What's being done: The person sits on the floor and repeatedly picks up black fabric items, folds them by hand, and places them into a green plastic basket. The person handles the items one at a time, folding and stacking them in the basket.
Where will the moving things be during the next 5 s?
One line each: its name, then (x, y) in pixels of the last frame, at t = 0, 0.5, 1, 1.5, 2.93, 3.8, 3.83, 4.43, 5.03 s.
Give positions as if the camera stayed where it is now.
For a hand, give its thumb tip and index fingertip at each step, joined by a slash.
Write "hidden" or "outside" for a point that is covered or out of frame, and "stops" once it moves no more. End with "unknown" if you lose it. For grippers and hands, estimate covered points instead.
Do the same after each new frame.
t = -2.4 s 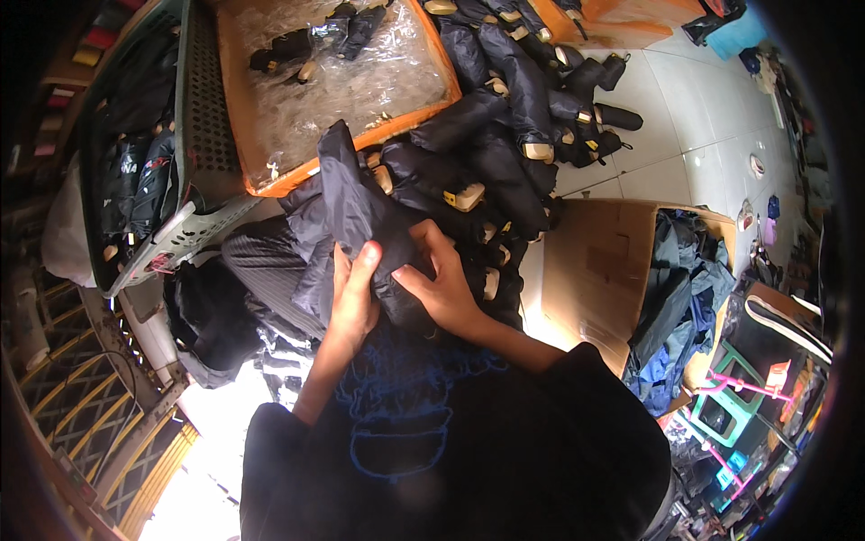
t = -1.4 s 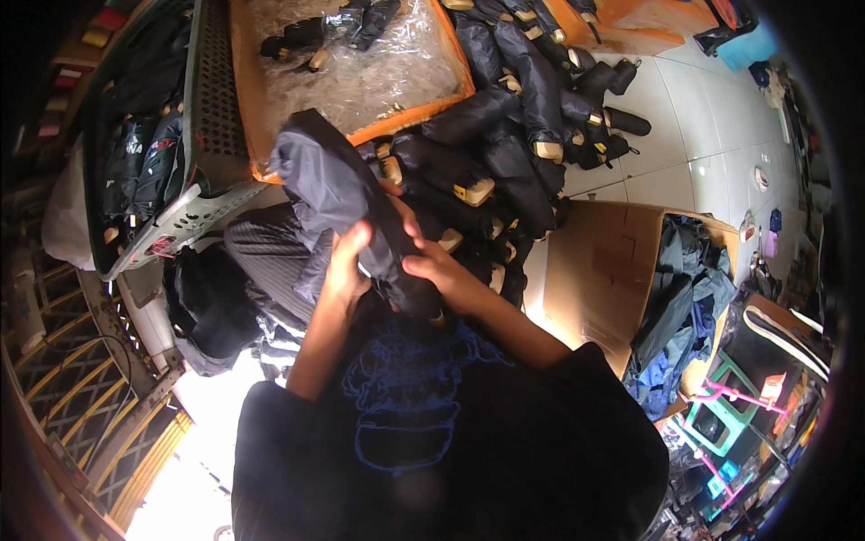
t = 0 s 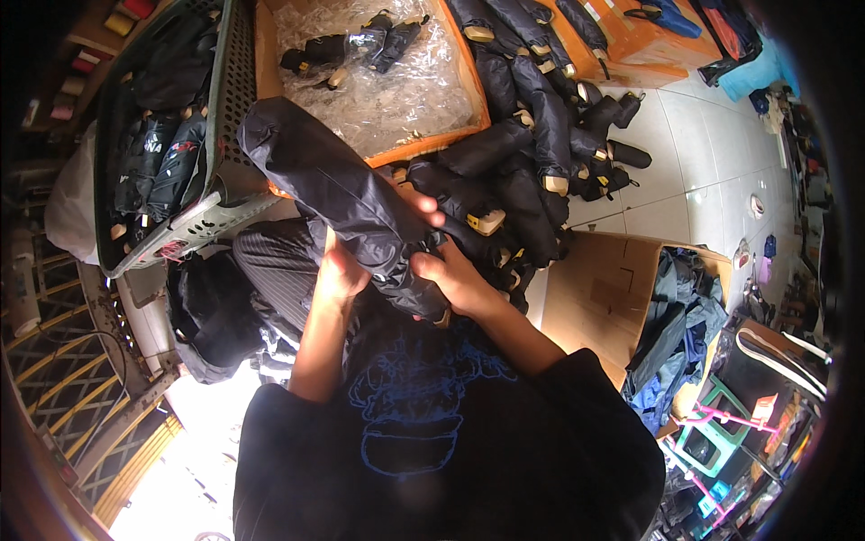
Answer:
black folded umbrella in fabric sleeve: (351, 206) (355, 201) (352, 199) (378, 172) (365, 162) (341, 164) (347, 159) (342, 161) (381, 142)
left hand: (327, 255)/(405, 186) (407, 282)/(434, 224) (343, 230)/(401, 186) (406, 243)/(385, 232) (399, 243)/(359, 205) (384, 190)/(391, 166) (374, 193)/(392, 166) (357, 198)/(371, 146) (391, 215)/(393, 197)
right hand: (401, 260)/(391, 257) (399, 275)/(400, 222) (388, 277)/(399, 241) (406, 244)/(416, 215) (402, 228)/(415, 195) (378, 254)/(414, 186) (378, 256)/(413, 187) (407, 241)/(381, 217) (397, 218)/(414, 198)

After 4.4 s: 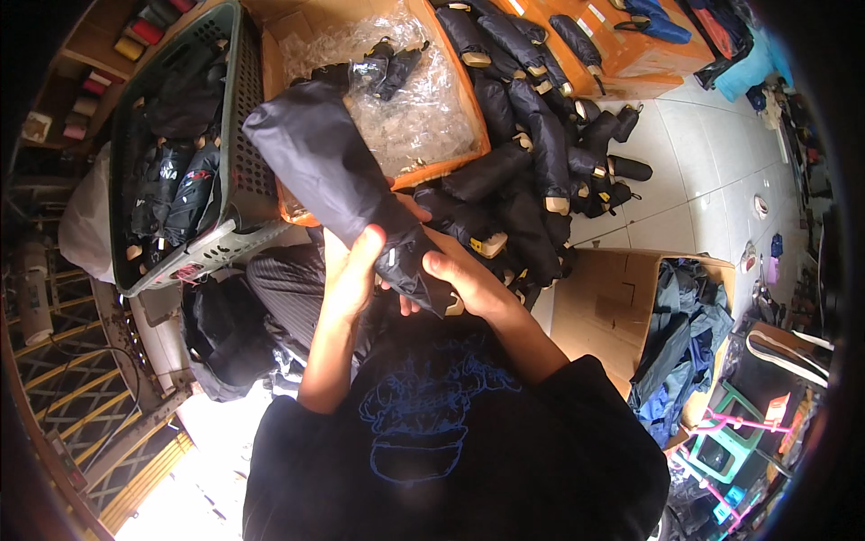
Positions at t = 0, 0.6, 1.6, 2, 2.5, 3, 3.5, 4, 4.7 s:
black folded umbrella in fabric sleeve: (349, 192) (385, 173) (393, 175) (404, 172) (408, 176) (372, 189) (374, 184) (353, 196) (370, 209)
left hand: (363, 228)/(375, 177) (396, 242)/(397, 225) (390, 243)/(389, 236) (396, 234)/(393, 225) (406, 237)/(406, 224) (362, 211)/(363, 158) (415, 229)/(414, 190) (358, 240)/(400, 200) (419, 270)/(414, 213)
right hand: (411, 266)/(388, 244) (402, 245)/(419, 224) (408, 237)/(406, 221) (415, 229)/(413, 217) (419, 232)/(414, 222) (405, 244)/(395, 229) (407, 251)/(398, 252) (397, 269)/(383, 253) (398, 268)/(393, 241)

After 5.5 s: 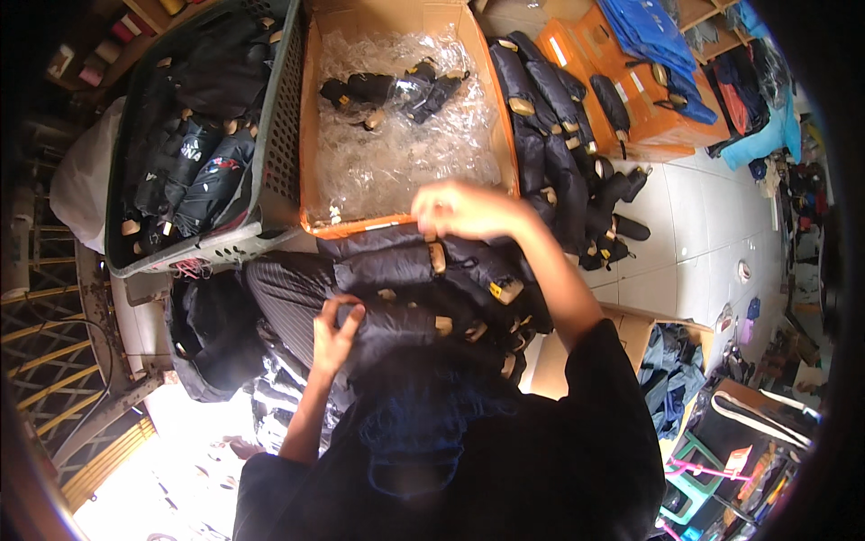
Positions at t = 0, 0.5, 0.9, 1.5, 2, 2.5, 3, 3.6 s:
black folded umbrella in fabric sleeve: (392, 322) (383, 326) (374, 308) stops
black folded umbrella with wooden handle: (437, 97) (446, 106) (440, 119) (441, 127) (502, 151) (530, 274) (515, 302) (488, 331)
black fabric umbrella sleeve: hidden hidden hidden (229, 121) (225, 109) (213, 96) (192, 96) (434, 244)
left hand: (364, 312)/(360, 303) (361, 326)/(359, 316) (299, 268)/(298, 265) (253, 112)/(245, 89) (245, 96)/(240, 89) (233, 90)/(230, 85) (213, 74)/(213, 71) (429, 269)/(437, 254)
right hand: (427, 223)/(427, 221) (437, 125)/(424, 118) (446, 134)/(424, 122) (437, 144)/(434, 120) (537, 127)/(526, 114) (579, 231)/(523, 210) (551, 250)/(490, 233) (480, 320)/(452, 269)

